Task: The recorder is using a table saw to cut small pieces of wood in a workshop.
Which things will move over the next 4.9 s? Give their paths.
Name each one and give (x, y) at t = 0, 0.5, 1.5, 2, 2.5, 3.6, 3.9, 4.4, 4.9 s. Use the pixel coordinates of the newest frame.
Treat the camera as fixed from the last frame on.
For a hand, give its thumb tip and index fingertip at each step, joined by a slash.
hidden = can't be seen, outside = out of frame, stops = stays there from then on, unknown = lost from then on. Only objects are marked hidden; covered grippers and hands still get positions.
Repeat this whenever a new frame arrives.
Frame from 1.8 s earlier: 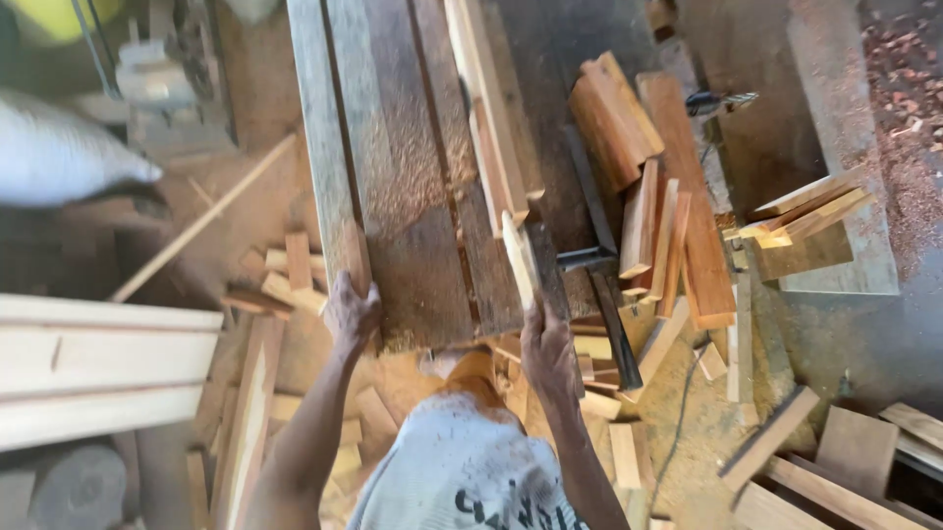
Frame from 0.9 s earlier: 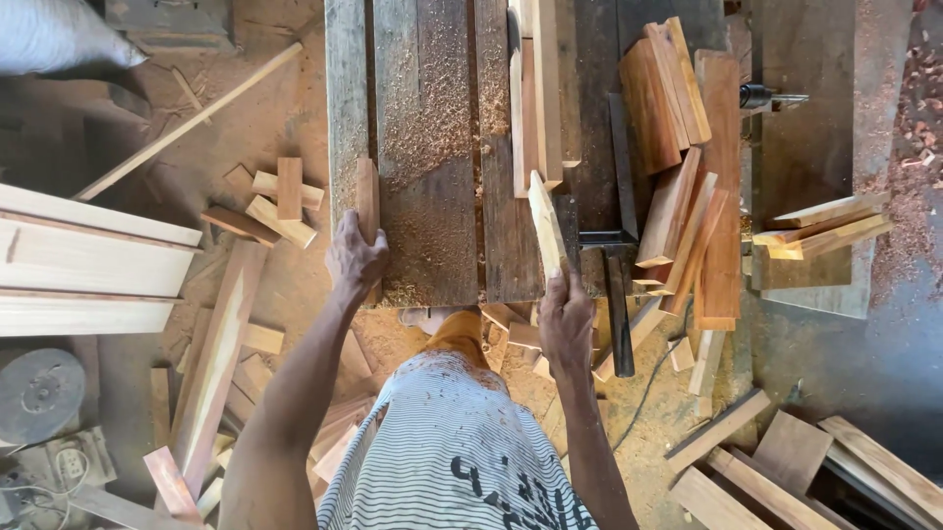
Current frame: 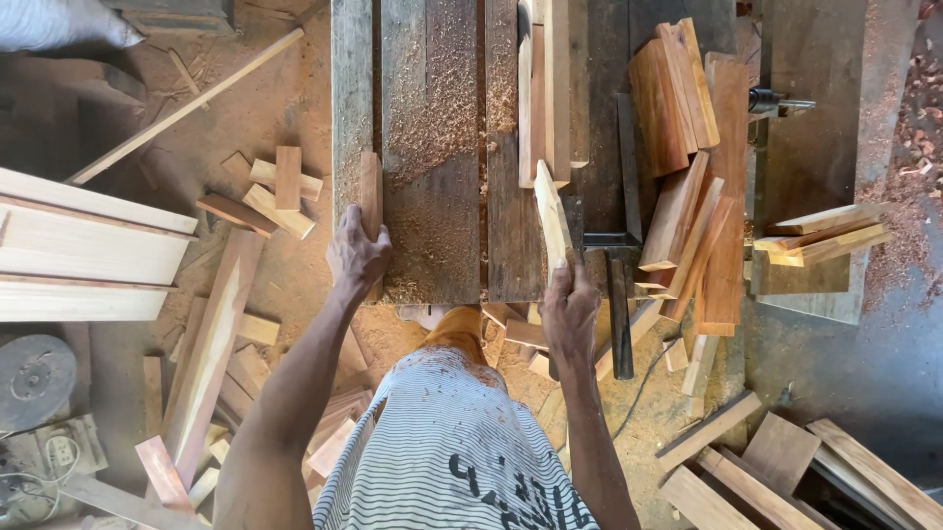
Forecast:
pale pointed wooden push stick: (554, 227) (554, 222) (554, 210) (551, 210) (551, 202) (555, 195) stops
pinkish wood block: (528, 109) (526, 106) (523, 92) (520, 92) (517, 83) (515, 79) (512, 83) (513, 82) (521, 78)
orange-brown wood block: (370, 197) (370, 199) (372, 199) (372, 199) (373, 195) (342, 206) (355, 190) (339, 202) (278, 80)
left hand: (383, 229)/(364, 221) (382, 233)/(367, 225) (383, 230)/(367, 222) (384, 229)/(367, 220) (382, 227)/(368, 220) (324, 198)/(358, 203) (345, 203)/(349, 181) (312, 194)/(361, 179) (317, 110)/(246, 57)
right hand: (562, 266)/(561, 265) (562, 261)/(572, 248) (562, 248)/(572, 235) (563, 248)/(573, 233) (562, 236)/(565, 226) (563, 223)/(568, 213) stops

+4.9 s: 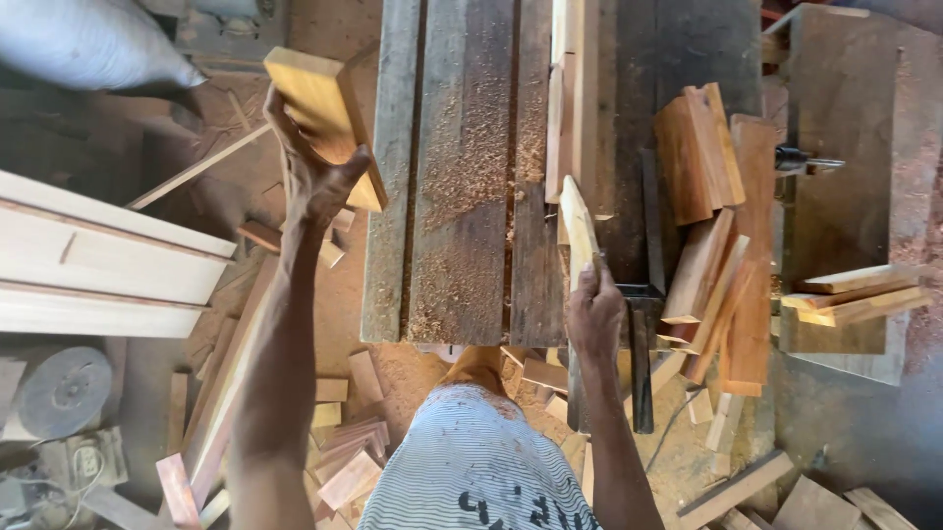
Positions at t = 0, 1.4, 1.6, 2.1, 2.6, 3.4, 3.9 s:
pale pointed wooden push stick: (581, 238) (575, 223) (575, 221) (575, 208) (574, 199) (573, 181) (665, 213)
pinkish wood block: (557, 132) (554, 124) (556, 117) (552, 113) (554, 106) (549, 92) outside
orange-brown wood block: (327, 125) (395, 225) (395, 224) (394, 223) (393, 223) (390, 258) (521, 275)
left hand: (362, 154)/(299, 102) (395, 261)/(380, 248) (398, 259)/(382, 242) (396, 257)/(380, 248) (394, 259)/(377, 246) (392, 300)/(370, 262) (520, 330)/(506, 285)
right hand: (591, 266)/(588, 261) (585, 252)/(588, 240) (584, 244)/(589, 235) (583, 235)/(583, 225) (583, 228)/(575, 228) (583, 202)/(583, 201) (680, 277)/(653, 275)

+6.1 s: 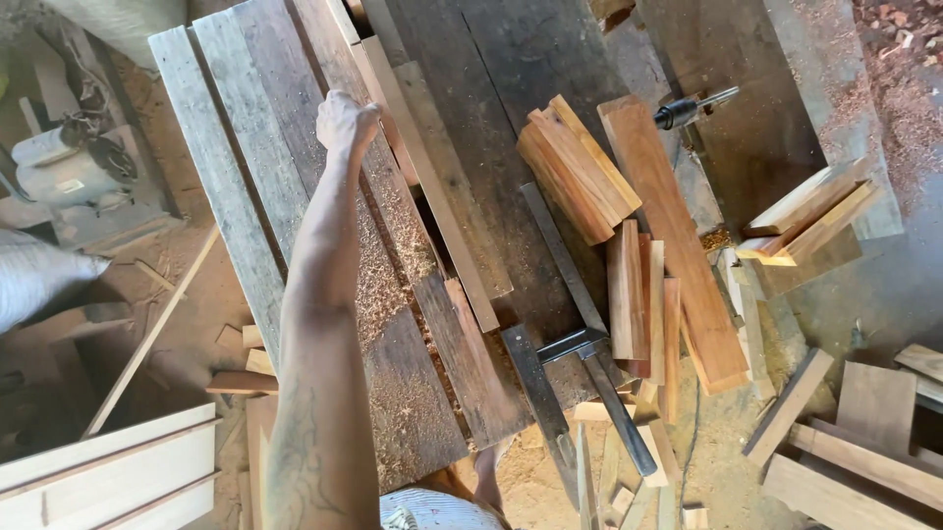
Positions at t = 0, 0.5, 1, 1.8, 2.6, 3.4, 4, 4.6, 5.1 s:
pale pointed wooden push stick: hidden hidden (609, 503) (555, 502) (556, 490) (546, 467) (539, 479) (535, 468) (524, 454)
orange-brown wood block: (469, 327) (469, 327) (469, 327) (479, 330) (483, 341) (477, 331) (473, 328) (466, 320) (453, 307)
thin reddish wood offcut: (336, 66) (319, 39) (271, 194) (192, 454) stops
left hand: (372, 110)/(359, 117) (348, 79)/(344, 74) (349, 299)/(327, 284) (493, 361)/(466, 328) (498, 349)/(478, 328) (489, 345)/(472, 324) (485, 332)/(461, 313) (475, 326)/(460, 311) (469, 333)/(454, 317)

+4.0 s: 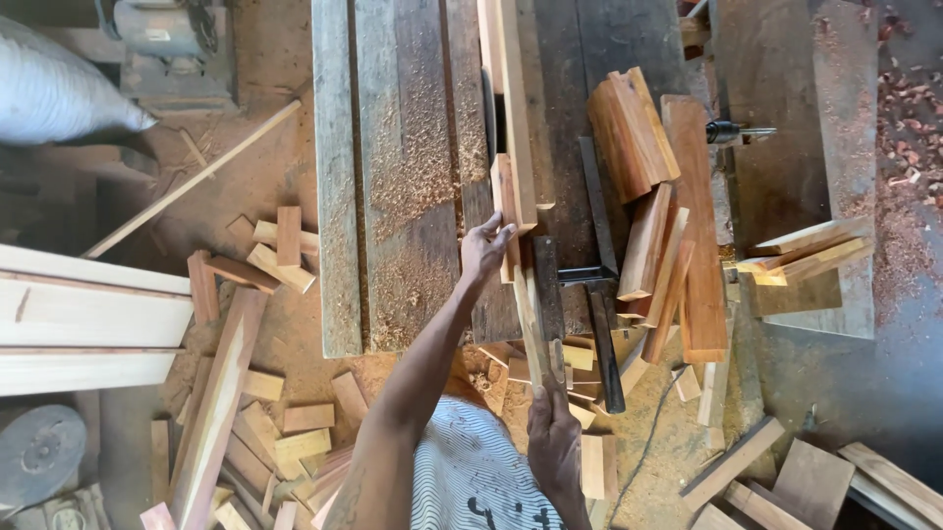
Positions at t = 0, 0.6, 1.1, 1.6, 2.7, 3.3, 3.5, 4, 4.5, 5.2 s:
pale pointed wooden push stick: (530, 331) (531, 318) (526, 301) (528, 301) (515, 286) (516, 277) (514, 277) (520, 274) (502, 265) (538, 283)
orange-brown wood block: (505, 216) (503, 205) (497, 188) (499, 181) (491, 168) (492, 158) stops
golden-orange wood block: (644, 243) (644, 243) (644, 243) (644, 243) (644, 243) (644, 243) (644, 243) (644, 243) (643, 244) (596, 158)
left hand: (513, 227)/(496, 212) (507, 217)/(497, 206) (501, 220)/(491, 209) (500, 217)/(494, 209) (497, 208)/(491, 200) (495, 207)/(488, 201) (492, 208)/(489, 203) (497, 198)/(490, 199) (671, 232)/(629, 221) (601, 140)/(585, 136)
right hand: (542, 390)/(541, 375) (541, 377)/(545, 355) (535, 363)/(540, 345) (540, 358)/(539, 338) (522, 331)/(515, 333) (520, 322)/(516, 316) (521, 321)/(513, 313) (520, 314)/(526, 300) (504, 347)/(512, 347) (530, 310)/(539, 294)

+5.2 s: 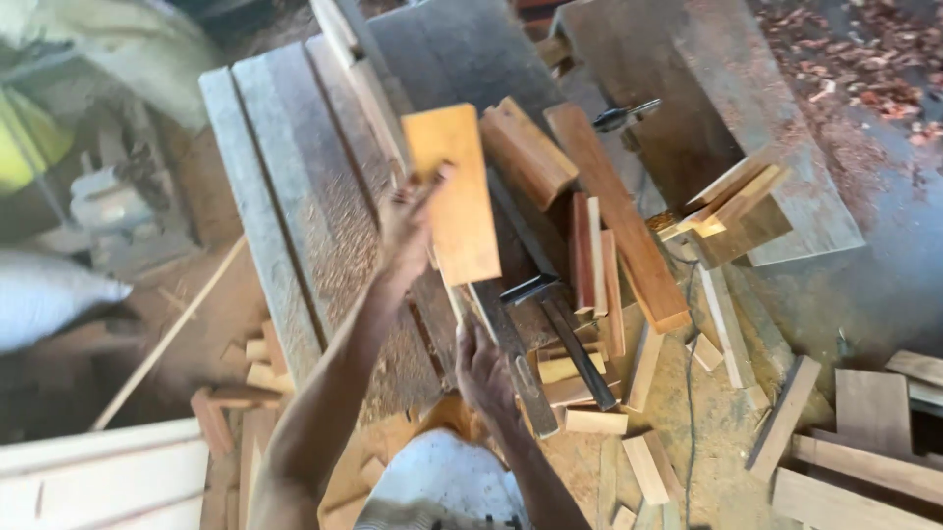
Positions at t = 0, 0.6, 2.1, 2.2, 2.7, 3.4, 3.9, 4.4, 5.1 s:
pale pointed wooden push stick: (463, 312) (437, 292) (423, 288) (424, 284) (424, 274) (410, 267) (409, 261) (413, 250) (408, 234)
orange-brown wood block: (404, 211) (394, 211) (374, 215) (376, 212) (378, 203) (368, 201) (371, 192) (374, 181) (371, 163)
golden-orange wood block: (451, 194) (295, 381) (311, 356) (325, 354) (407, 368) (394, 364) (411, 353) (428, 314) (430, 307)
left hand: (443, 180)/(437, 180) (296, 427)/(280, 432) (341, 384)/(304, 365) (350, 385)/(310, 363) (418, 399)/(395, 375) (387, 397)/(388, 375) (409, 383)/(404, 364) (434, 339)/(421, 324) (442, 334)/(431, 319)
right hand: (462, 338)/(468, 321) (449, 323)/(454, 313) (439, 311)/(454, 302) (440, 307)/(453, 304) (436, 298)/(447, 293) (419, 286)/(432, 278) (419, 277)/(434, 275) (421, 264)/(439, 259) (418, 248)/(426, 260)

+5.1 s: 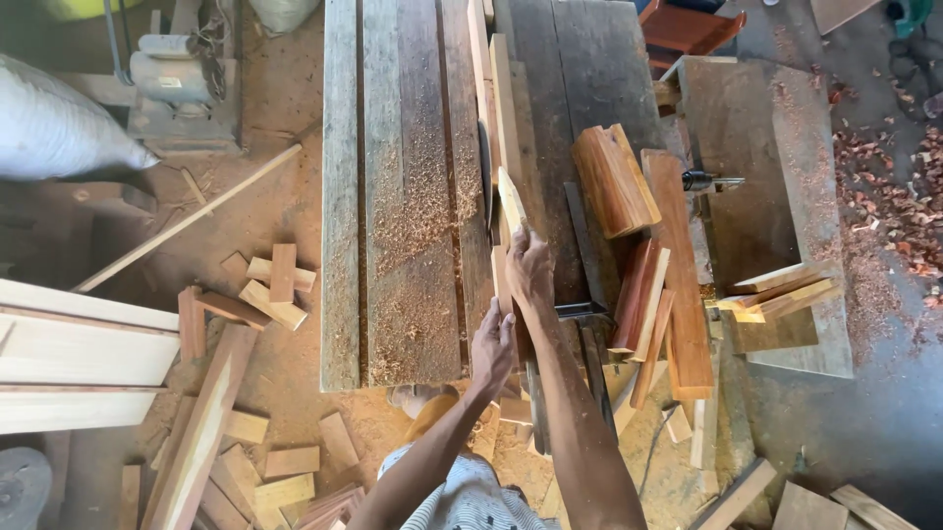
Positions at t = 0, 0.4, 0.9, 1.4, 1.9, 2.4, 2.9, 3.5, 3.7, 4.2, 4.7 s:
pale pointed wooden push stick: (513, 211) (568, 299) (549, 400) (574, 440) (576, 448) (575, 438) (539, 414) (535, 396) (534, 395) (530, 385) (531, 377)
golden-orange wood block: (501, 287) (504, 290) (501, 277) (507, 309) (472, 326) (502, 289) (510, 283) (507, 278) (505, 275) (505, 273) (508, 266)
left hand: (511, 317)/(499, 298) (510, 313)/(497, 291) (505, 297)/(491, 270) (506, 332)/(494, 302) (463, 358)/(457, 327) (515, 323)/(491, 287) (512, 300)/(492, 270) (509, 297)/(497, 272) (509, 295)/(496, 270) (507, 291)/(495, 266) (505, 282)/(491, 256)
right hand: (522, 227)/(517, 241) (581, 352)/(566, 354) (563, 469)/(555, 444) (589, 523)/(588, 486) outside/(592, 494) (592, 523)/(590, 484) (557, 486)/(555, 454) (546, 461)/(535, 470) (549, 455)/(536, 465) (545, 446)/(529, 458) (542, 437)/(542, 414)

